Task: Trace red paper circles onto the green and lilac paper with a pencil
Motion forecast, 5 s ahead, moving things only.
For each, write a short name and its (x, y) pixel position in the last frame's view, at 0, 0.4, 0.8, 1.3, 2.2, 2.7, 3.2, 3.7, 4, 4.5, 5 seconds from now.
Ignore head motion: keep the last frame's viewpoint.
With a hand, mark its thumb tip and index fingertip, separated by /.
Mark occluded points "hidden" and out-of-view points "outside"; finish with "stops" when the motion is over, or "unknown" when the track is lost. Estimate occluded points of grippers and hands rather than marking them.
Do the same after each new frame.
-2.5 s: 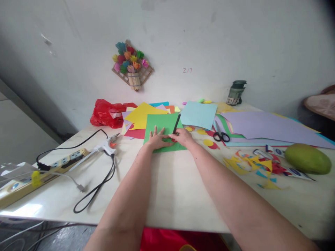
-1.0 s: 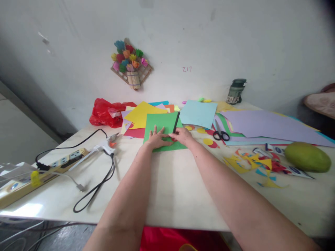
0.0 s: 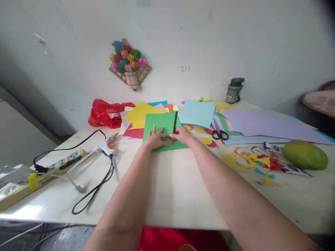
black pencil: (175, 123) (175, 123) (176, 123) (178, 123) (177, 123) (177, 123) (179, 122) (179, 122) (180, 122) stops
right hand: (170, 136)/(171, 136) (171, 136)/(173, 137) (173, 136)/(174, 136) (174, 135)/(175, 135) (172, 136)/(173, 137) (172, 136)/(174, 136) (174, 135)/(175, 135) (175, 134)/(176, 135) (175, 133)/(176, 134) (174, 130)/(176, 131) (173, 131)/(175, 131)

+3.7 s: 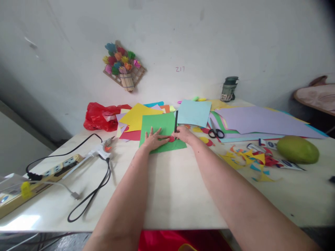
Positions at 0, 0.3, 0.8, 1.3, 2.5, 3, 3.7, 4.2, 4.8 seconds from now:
black pencil: (176, 122) (176, 122) (180, 123) (178, 124) (179, 123) (179, 122) (178, 121) (177, 122) (189, 119)
left hand: (170, 141)/(169, 137) (172, 139)/(168, 136) (171, 139)/(165, 132) (170, 139)/(161, 128) unknown
right hand: (172, 135)/(173, 135) (172, 134)/(173, 135) (171, 130)/(173, 131) (169, 131)/(172, 131) (171, 131)/(173, 132) (173, 131)/(174, 132) (174, 131)/(175, 133) (172, 133)/(176, 135) (178, 123)/(180, 125)

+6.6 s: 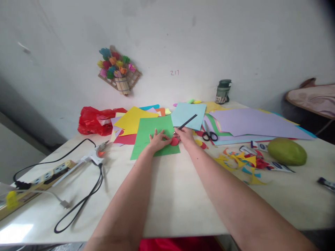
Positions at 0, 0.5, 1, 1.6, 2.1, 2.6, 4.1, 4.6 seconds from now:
black pencil: (185, 123) (186, 124) (191, 124) (191, 125) (191, 124) (194, 123) (183, 133) (192, 131)
red paper circle: (174, 141) (174, 142) (174, 136) (173, 136) (172, 137) (167, 130) (171, 134) (179, 127)
green paper sheet: (156, 135) (156, 135) (156, 135) (156, 135) (156, 135) (156, 135) (156, 133) (149, 122)
left hand: (172, 140)/(170, 141) (173, 142)/(170, 142) (171, 135)/(168, 136) (171, 136)/(168, 137) (170, 137)/(168, 138) (164, 130)/(162, 133) (147, 134)/(143, 135) (137, 122)/(136, 124)
right hand: (174, 128)/(175, 130) (175, 128)/(176, 130) (179, 125)/(180, 127) (180, 125)/(181, 127) (180, 125)/(181, 127) (181, 123)/(182, 125) (173, 131)/(173, 132) (182, 124)/(181, 126)

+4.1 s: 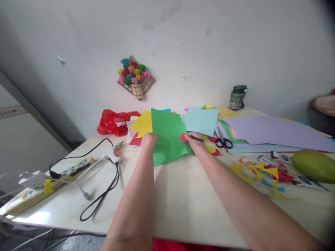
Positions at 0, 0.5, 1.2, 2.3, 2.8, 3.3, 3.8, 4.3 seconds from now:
black pencil: (195, 138) (206, 137) (219, 126) (176, 140) (180, 140) (184, 139) (179, 137) (178, 132)
red paper circle: (184, 138) (192, 131) (206, 119) hidden hidden hidden hidden hidden
green paper sheet: (169, 136) (163, 126) (172, 116) (203, 122) stops
yellow paper sheet: (144, 123) (144, 123) (144, 123) (144, 123) (149, 121) (153, 120) stops
red paper sheet: (136, 141) (136, 141) (136, 141) (156, 140) (159, 138) (158, 130) (159, 135) (160, 133)
left hand: (159, 137)/(156, 138) (151, 125)/(150, 127) (161, 121)/(161, 119) unknown
right hand: (185, 135)/(186, 137) (195, 129)/(194, 131) (210, 116)/(208, 119) (171, 135)/(171, 138) (173, 134)/(173, 137) (177, 131)/(177, 133) (172, 131)/(173, 134) (172, 127)/(173, 130)

